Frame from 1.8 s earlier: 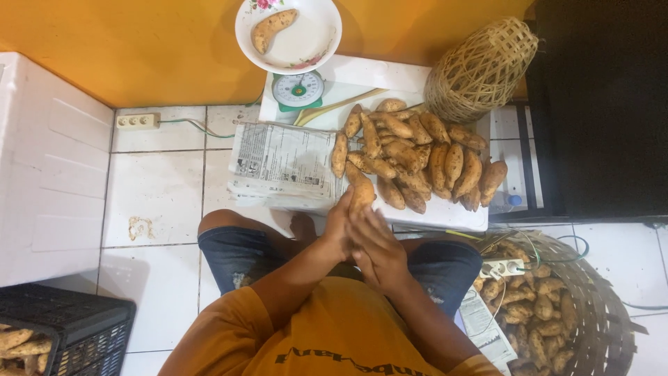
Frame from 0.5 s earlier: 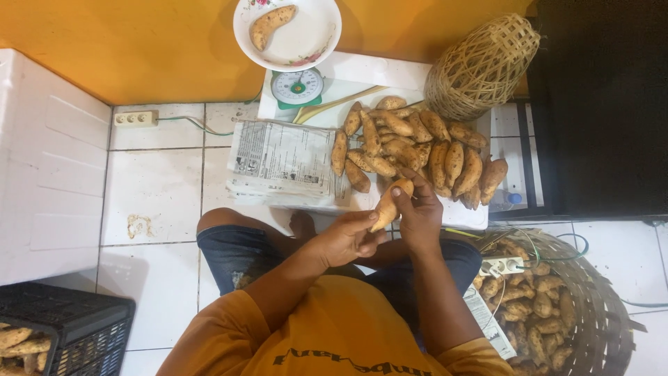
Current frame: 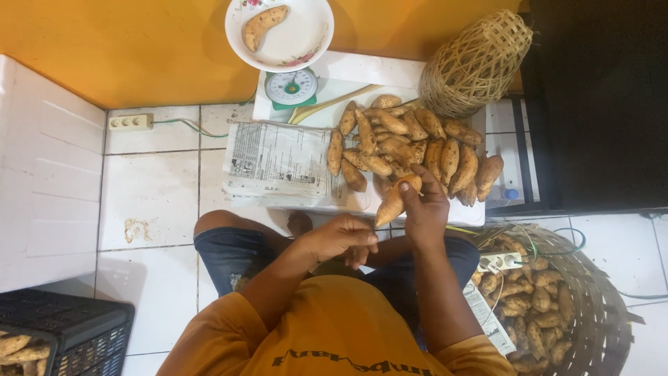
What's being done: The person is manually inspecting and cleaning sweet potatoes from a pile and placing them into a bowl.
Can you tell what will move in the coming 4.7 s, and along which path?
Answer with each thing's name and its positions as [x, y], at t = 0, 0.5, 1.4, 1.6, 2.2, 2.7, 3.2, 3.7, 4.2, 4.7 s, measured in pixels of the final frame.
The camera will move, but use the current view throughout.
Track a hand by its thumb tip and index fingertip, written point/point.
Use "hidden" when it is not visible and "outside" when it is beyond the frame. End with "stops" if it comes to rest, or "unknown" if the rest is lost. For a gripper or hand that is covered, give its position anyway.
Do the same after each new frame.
tan sweet potato: [396, 203] [388, 203] [363, 198] [368, 202] [373, 224] [359, 198] [372, 215] [374, 223] [357, 201] [373, 216]
left hand: [375, 239]/[375, 250] [385, 226]/[385, 203] [358, 185]/[375, 205] [355, 187]/[372, 210] [372, 201]/[382, 225] [350, 191]/[367, 200] [367, 192]/[375, 220] [372, 209]/[384, 217] [346, 184]/[365, 193] [368, 192]/[376, 220]
right hand: [406, 184]/[417, 168] [403, 184]/[405, 181] [350, 238]/[348, 238] [380, 211]/[396, 186] [384, 193]/[377, 194] [354, 238]/[349, 221] [370, 218]/[382, 188] [392, 194]/[382, 189] [373, 237]/[361, 225] [376, 212]/[383, 187]

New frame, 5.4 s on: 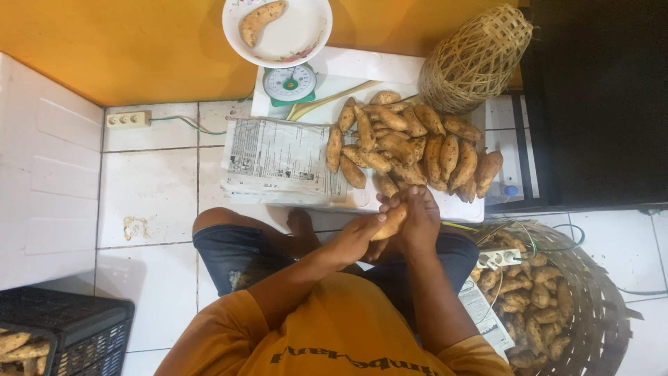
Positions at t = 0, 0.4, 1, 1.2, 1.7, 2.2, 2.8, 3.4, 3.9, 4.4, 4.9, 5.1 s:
tan sweet potato: [389, 221] [383, 226] [389, 212] [373, 209] [374, 213] [372, 204] [375, 211] [369, 216] [365, 212] stops
left hand: [383, 218]/[394, 227] [391, 200]/[398, 225] [390, 225]/[390, 210] [363, 194]/[370, 212] [362, 186]/[366, 186] [384, 202]/[376, 174] [373, 195]/[374, 182] [372, 191]/[376, 183] [355, 181]/[368, 185] [371, 210]/[368, 179] [355, 189]/[367, 185] [369, 211]/[368, 185]
right hand: [417, 188]/[409, 200] [396, 196]/[392, 207] [426, 179]/[404, 197] [395, 197]/[381, 191] [372, 223]/[386, 205] [391, 209]/[374, 216] [376, 217]/[373, 213] [391, 217]/[361, 231] [375, 218]/[364, 216] [382, 214]/[367, 215] [383, 212]/[363, 218] [387, 208]/[366, 213]

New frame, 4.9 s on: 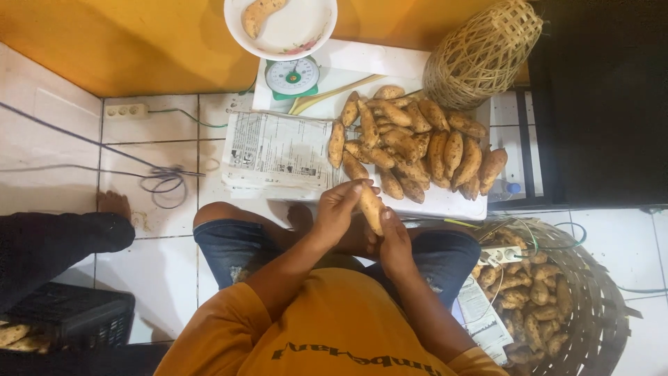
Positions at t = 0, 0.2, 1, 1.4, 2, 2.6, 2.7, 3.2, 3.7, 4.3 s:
tan sweet potato: [371, 208] [373, 207] [365, 208] [373, 214] [375, 214] [374, 215] [375, 215] [385, 213] [379, 215] [370, 212]
left hand: [359, 185]/[371, 181] [373, 207]/[373, 182] [355, 174]/[369, 187] [373, 193]/[373, 184] [352, 170]/[349, 150] [370, 180]/[377, 187] [368, 179]/[377, 188] [366, 174]/[370, 165] [378, 185]/[381, 188] [359, 176]/[352, 163]
right hand: [387, 208]/[367, 215] [392, 205]/[370, 209] [385, 209]/[361, 215] [393, 207]/[362, 221] [398, 211]/[364, 230] [396, 209]/[366, 228] [397, 209]/[367, 230] [407, 207]/[376, 234] [398, 208]/[371, 230] [390, 214]/[368, 221]

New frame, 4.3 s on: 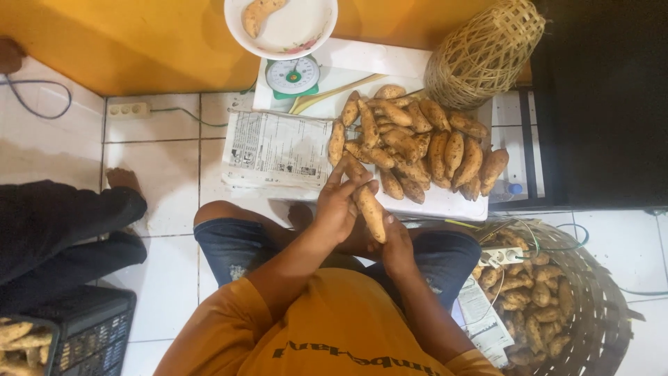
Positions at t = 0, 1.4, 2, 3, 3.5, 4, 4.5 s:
tan sweet potato: [369, 211] [377, 215] [371, 215] [375, 214] [374, 212] [381, 219] [374, 195]
left hand: [358, 175]/[352, 161] [375, 199]/[389, 198] [372, 191]/[386, 210] [373, 190]/[383, 217] [370, 184]/[381, 211] [380, 197]/[390, 222] [370, 173]/[388, 189]
right hand: [389, 212]/[367, 220] [389, 193]/[382, 192] [378, 204]/[372, 190] [396, 197]/[386, 193] [380, 215]/[378, 188] [407, 185]/[387, 193] [361, 227]/[355, 205]

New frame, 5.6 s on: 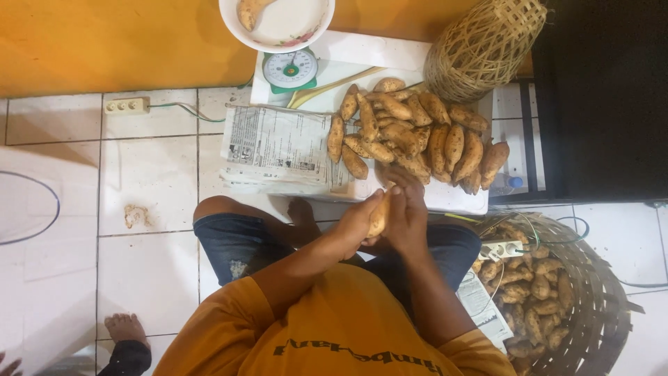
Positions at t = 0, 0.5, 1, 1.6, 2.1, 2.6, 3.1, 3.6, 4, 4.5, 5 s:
tan sweet potato: [380, 213] [364, 187] [382, 203] [392, 199] [397, 207] [394, 212] [394, 207] [393, 212] [394, 213] [396, 216] [389, 198]
left hand: [380, 189]/[388, 215] [354, 168]/[381, 186] [384, 182]/[395, 204] [388, 202]/[391, 188] [398, 203]/[399, 194] [383, 199]/[397, 215] [389, 205]/[398, 206] [397, 223]/[395, 221] [398, 216]/[394, 219] [392, 210]/[393, 226] [385, 206]/[384, 188]
right hand: [397, 187]/[385, 173] [382, 236]/[371, 242] [395, 192]/[400, 176] [409, 185]/[414, 181] [433, 178]/[421, 192] [431, 177]/[419, 193] [422, 178]/[411, 194] [419, 181]/[413, 196] [431, 176]/[416, 195] [433, 174]/[422, 194] [421, 173]/[410, 185]

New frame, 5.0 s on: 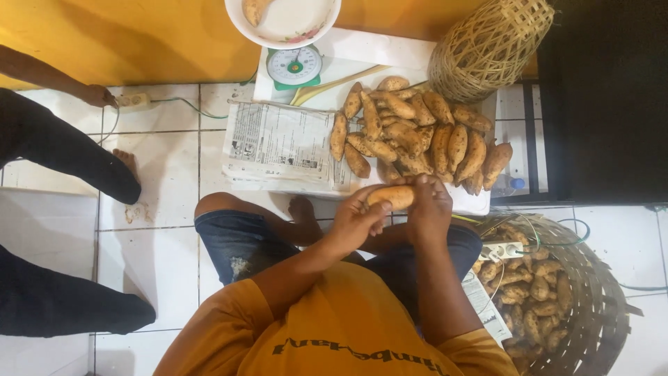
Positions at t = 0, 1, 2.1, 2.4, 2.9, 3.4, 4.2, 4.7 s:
tan sweet potato: [391, 197] [385, 201] [369, 211] [364, 218] [379, 209] [370, 204] [376, 214] [375, 222]
left hand: [387, 206]/[386, 188] [365, 182]/[381, 177] [370, 177]/[372, 192] [364, 173]/[353, 205] [375, 197]/[381, 180] [380, 198]/[382, 185] [379, 194]/[380, 219] [383, 201]/[380, 226]
right hand: [424, 173]/[413, 185] [414, 207]/[395, 206] [363, 213]/[365, 210] [371, 222]/[362, 231] [409, 204]/[371, 235] [387, 199]/[387, 183] [387, 202]/[385, 190] [392, 202]/[387, 195]

